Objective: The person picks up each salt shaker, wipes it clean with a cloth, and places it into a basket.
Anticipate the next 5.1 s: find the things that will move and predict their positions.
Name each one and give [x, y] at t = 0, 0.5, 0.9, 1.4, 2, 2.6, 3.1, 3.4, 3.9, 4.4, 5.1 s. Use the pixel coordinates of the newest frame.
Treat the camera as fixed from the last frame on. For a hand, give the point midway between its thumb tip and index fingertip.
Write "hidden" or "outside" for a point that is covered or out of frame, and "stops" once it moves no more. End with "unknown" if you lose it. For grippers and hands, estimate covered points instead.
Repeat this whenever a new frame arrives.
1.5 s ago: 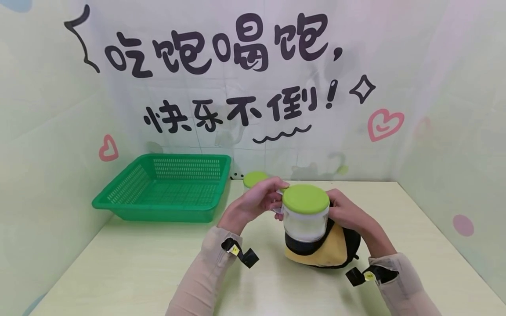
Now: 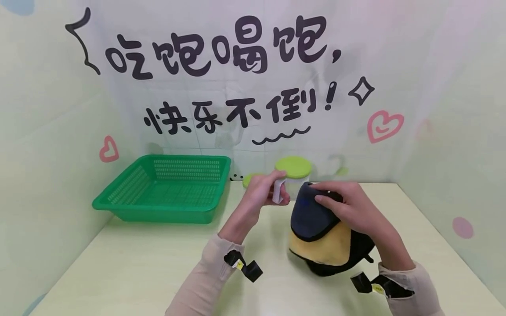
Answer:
salt shaker with green lid: [293, 177] [251, 172] [194, 171] [172, 187] [168, 181] stops
salt shaker with green lid: [251, 183] [251, 183] [251, 183] [251, 183] [251, 183] [251, 183] [251, 183] [251, 183] [251, 183] [256, 189] [258, 192]
navy and yellow cloth: [327, 230] [339, 227] [344, 226] [345, 226] [344, 227] [341, 229] stops
left hand: [277, 182] [234, 176] [181, 169] [159, 177] [154, 182] [150, 183] [186, 166] [230, 188] [242, 197] [249, 199] [244, 194]
right hand: [306, 194] [313, 190] [320, 187] [321, 189] [318, 190] stops

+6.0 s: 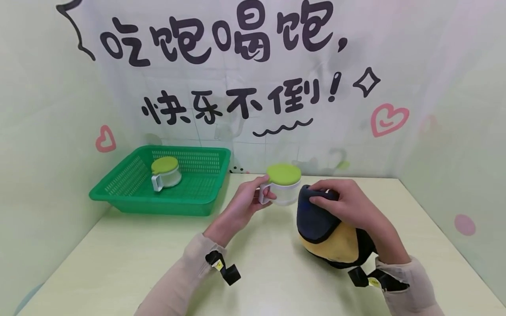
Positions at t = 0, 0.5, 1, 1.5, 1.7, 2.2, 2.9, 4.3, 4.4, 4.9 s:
navy and yellow cloth: [334, 229] [316, 231] [309, 241] [306, 232] [305, 236] [309, 233] [312, 237] [315, 239] [316, 239] [316, 230]
right hand: [302, 196] [285, 201] [277, 210] [276, 203] [276, 207] [279, 205] [281, 209] [284, 211] [284, 213] [289, 200]

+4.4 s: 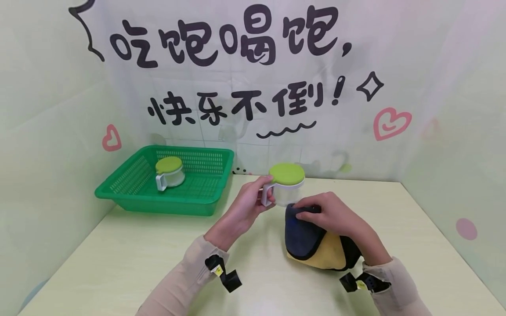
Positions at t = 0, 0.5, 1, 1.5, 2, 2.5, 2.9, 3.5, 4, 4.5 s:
navy and yellow cloth: [319, 240] [319, 230] [325, 238] [323, 231] [326, 240] [327, 232] [330, 240] [330, 230] [333, 232] [334, 234]
right hand: [288, 213] [293, 201] [293, 211] [295, 202] [293, 211] [297, 203] [297, 213] [301, 200] stops

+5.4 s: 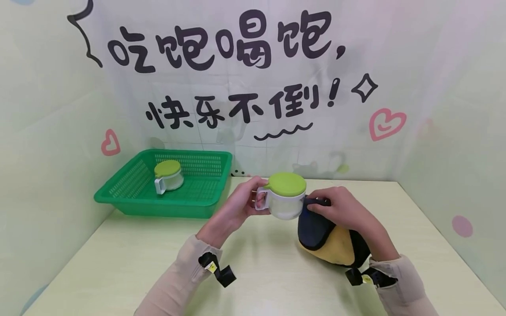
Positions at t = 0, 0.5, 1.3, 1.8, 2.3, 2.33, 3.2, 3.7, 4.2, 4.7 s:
salt shaker with green lid: [286, 195] [290, 202] [298, 223] [295, 222] [286, 202] [286, 203] [298, 224] [287, 200] [286, 193] [285, 191]
navy and yellow cloth: [331, 234] [330, 229] [324, 240] [324, 242] [331, 235] [331, 235] [326, 245] [321, 232] [328, 230] [331, 233]
left hand: [260, 187] [261, 192] [267, 204] [266, 200] [258, 187] [258, 187] [271, 200] [260, 184] stops
right hand: [299, 204] [302, 196] [289, 210] [296, 213] [302, 205] [302, 205] [294, 214] [297, 198] [303, 197] [304, 199]

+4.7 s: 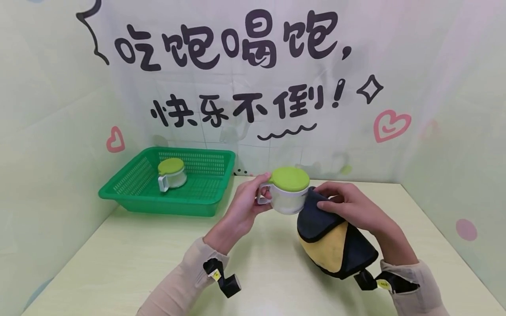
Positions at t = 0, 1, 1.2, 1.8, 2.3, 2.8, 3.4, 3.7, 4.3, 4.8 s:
salt shaker with green lid: [289, 190] [288, 184] [290, 184] [285, 182] [280, 184] [272, 180] [214, 165] [202, 167] [202, 173] [201, 174]
navy and yellow cloth: [334, 234] [311, 241] [301, 240] [302, 235] [328, 217] [342, 211] stops
left hand: [260, 183] [263, 184] [265, 186] [259, 183] [252, 181] [245, 174] [191, 158] [183, 157] [189, 167] [189, 175]
right hand: [307, 199] [288, 205] [279, 207] [285, 202] [317, 182] [333, 176] [332, 177] [331, 178] [329, 180] [333, 177]

